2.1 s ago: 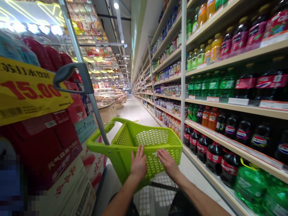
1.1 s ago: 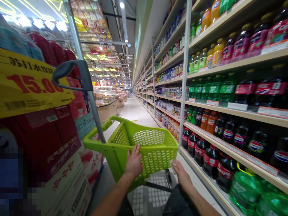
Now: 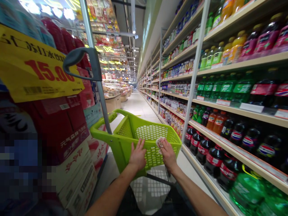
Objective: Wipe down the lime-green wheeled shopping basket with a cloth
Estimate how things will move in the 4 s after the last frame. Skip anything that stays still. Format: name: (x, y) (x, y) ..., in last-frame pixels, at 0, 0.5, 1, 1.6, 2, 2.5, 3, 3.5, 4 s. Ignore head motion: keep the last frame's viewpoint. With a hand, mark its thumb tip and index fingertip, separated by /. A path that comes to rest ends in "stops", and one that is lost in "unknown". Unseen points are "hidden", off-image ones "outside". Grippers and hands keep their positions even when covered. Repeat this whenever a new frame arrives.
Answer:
small white cloth: (160, 143) (154, 150) (146, 157) (132, 147) (119, 149) (108, 142) (133, 145) (147, 154) (160, 159)
left hand: (144, 161)/(145, 156) (140, 156)/(142, 143) (134, 156)/(137, 143) (116, 168)/(119, 153) (108, 169)/(111, 152) (104, 168)/(105, 151) (115, 161)/(117, 145) (134, 160)/(138, 145) (148, 159)/(151, 146)
right hand: (164, 155)/(158, 147) (158, 158)/(151, 152) (150, 161)/(142, 156) (138, 156)/(130, 150) (123, 155)/(117, 150) (111, 154)/(105, 149) (135, 155)/(129, 150) (149, 158)/(143, 153) (163, 161)/(156, 156)

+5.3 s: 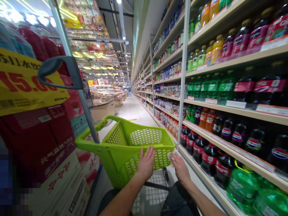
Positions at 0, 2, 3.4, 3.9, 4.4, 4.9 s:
lime-green wheeled shopping basket: (130, 149) (132, 150) (134, 152) (140, 152) (142, 151) (142, 149)
small white cloth: (171, 156) hidden (163, 143) (114, 138) (100, 95) (105, 107)
left hand: (152, 163)/(155, 149) (138, 164)/(138, 146) (97, 150)/(95, 137) (106, 155)/(108, 138) (108, 153)/(115, 137) (107, 154)/(113, 138)

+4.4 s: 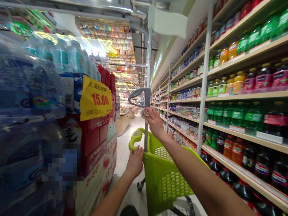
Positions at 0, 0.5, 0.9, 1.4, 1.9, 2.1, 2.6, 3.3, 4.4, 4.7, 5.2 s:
small white cloth: (144, 113) (144, 122) (146, 183) (147, 181) (149, 174) (150, 172) (148, 177) (146, 181) (176, 160) (164, 160) (176, 162)
left hand: (139, 162)/(143, 149) (137, 163)/(142, 149) (137, 164)/(142, 149) (136, 162)/(142, 149) (142, 167)/(144, 156) (151, 176)/(151, 174) (152, 176)/(154, 175) (138, 169)/(137, 167) (150, 163)/(151, 153) (153, 164)/(154, 154) (159, 171)/(161, 159)
right hand: (147, 119)/(142, 114) (148, 130)/(142, 124) (147, 185)/(142, 181) (149, 184)/(144, 177) unknown

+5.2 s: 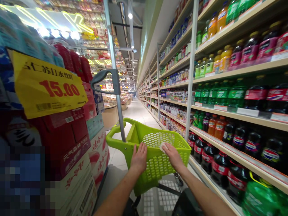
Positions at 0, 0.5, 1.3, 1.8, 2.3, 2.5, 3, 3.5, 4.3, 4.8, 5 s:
lime-green wheeled shopping basket: (151, 152) (151, 152) (149, 152) (150, 153) (150, 154) (149, 156) (150, 155) (154, 154) (155, 152) (154, 148) (154, 148)
small white cloth: (163, 147) (174, 147) (158, 150) (157, 148) (154, 148) (161, 148) (144, 146) (125, 122) (140, 155) (141, 140) (142, 142)
left hand: (145, 159)/(147, 147) (145, 160)/(146, 147) (146, 161)/(146, 148) (144, 161)/(145, 147) (131, 157)/(133, 143) (116, 150)/(118, 139) (116, 150)/(121, 141) (126, 149)/(129, 141) (126, 146)/(127, 138) (130, 147)/(131, 140) (134, 148)/(134, 140)
right hand: (168, 151)/(162, 147) (177, 152)/(171, 147) (164, 154)/(157, 149) (163, 153)/(156, 148) (159, 154)/(152, 147) (167, 153)/(160, 145) (149, 152)/(141, 143) (128, 131)/(120, 128) (145, 159)/(138, 156) (145, 146)/(139, 139) (145, 148)/(139, 142)

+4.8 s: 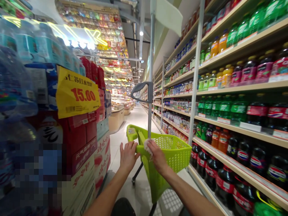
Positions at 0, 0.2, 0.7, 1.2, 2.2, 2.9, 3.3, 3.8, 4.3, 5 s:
lime-green wheeled shopping basket: (159, 155) (160, 154) (157, 153) (158, 155) (160, 157) (162, 158) (161, 159) (160, 159) (159, 159) (157, 160)
small white cloth: (148, 146) (149, 148) (168, 146) (181, 142) (173, 143) (149, 142) (157, 146) (141, 143) (133, 142) (149, 147)
left hand: (138, 152)/(138, 145) (141, 153)/(141, 145) (153, 148)/(151, 140) (153, 150)/(151, 140) (156, 158)/(157, 144) (146, 145)/(151, 140) (150, 149)/(155, 145) (137, 147)/(142, 141) (131, 146)/(135, 140) (141, 150)/(147, 144)
right hand: (151, 152)/(146, 145) (151, 154)/(146, 147) (171, 151)/(167, 145) (182, 148)/(179, 140) (178, 149)/(172, 140) (181, 153)/(175, 146) (175, 145)/(175, 151) (176, 147)/(174, 150) (176, 147)/(173, 150) (173, 148)/(170, 148)

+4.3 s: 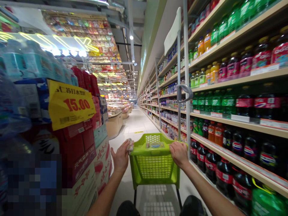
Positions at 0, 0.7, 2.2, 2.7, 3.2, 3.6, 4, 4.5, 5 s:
small white cloth: (130, 145) (145, 148) (146, 146) (142, 146) (145, 149) (148, 145) (157, 147) (149, 144) (178, 146)
left hand: (128, 150)/(132, 143) (138, 152)/(143, 145) (142, 150)/(147, 143) (141, 151)/(145, 144) (141, 155)/(146, 150) (141, 152)/(146, 146) (152, 152)/(157, 147) (151, 152)/(150, 137) (146, 152)/(144, 142)
right hand: (171, 146)/(169, 148) (168, 147)/(166, 147) (168, 148)/(165, 147) (169, 150)/(165, 143) (174, 148)/(171, 142) (173, 148)/(169, 143) (174, 148)/(170, 143) (153, 145)/(151, 138) (179, 147)/(174, 142)

